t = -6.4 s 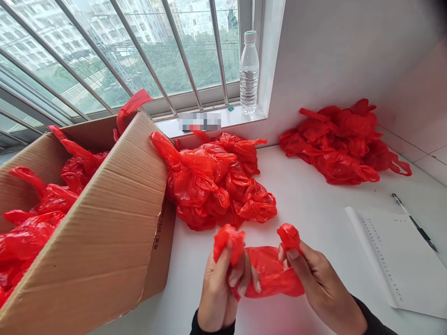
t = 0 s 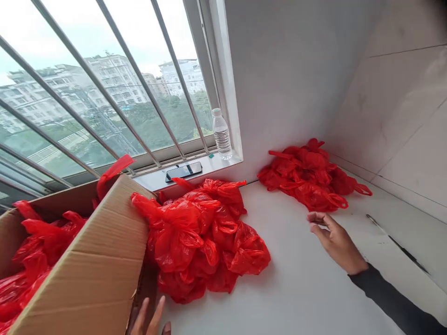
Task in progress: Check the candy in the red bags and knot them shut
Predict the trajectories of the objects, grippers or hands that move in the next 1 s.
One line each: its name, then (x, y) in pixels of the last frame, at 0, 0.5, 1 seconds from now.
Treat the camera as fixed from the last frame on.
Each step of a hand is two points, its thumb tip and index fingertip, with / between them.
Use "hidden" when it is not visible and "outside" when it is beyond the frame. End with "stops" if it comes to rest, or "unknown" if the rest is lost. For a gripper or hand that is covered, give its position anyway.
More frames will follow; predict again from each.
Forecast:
red plastic candy bag: (321, 197) (315, 194) (296, 301)
right hand: (311, 222)/(307, 217) (322, 190)/(318, 184) (323, 292)/(303, 278)

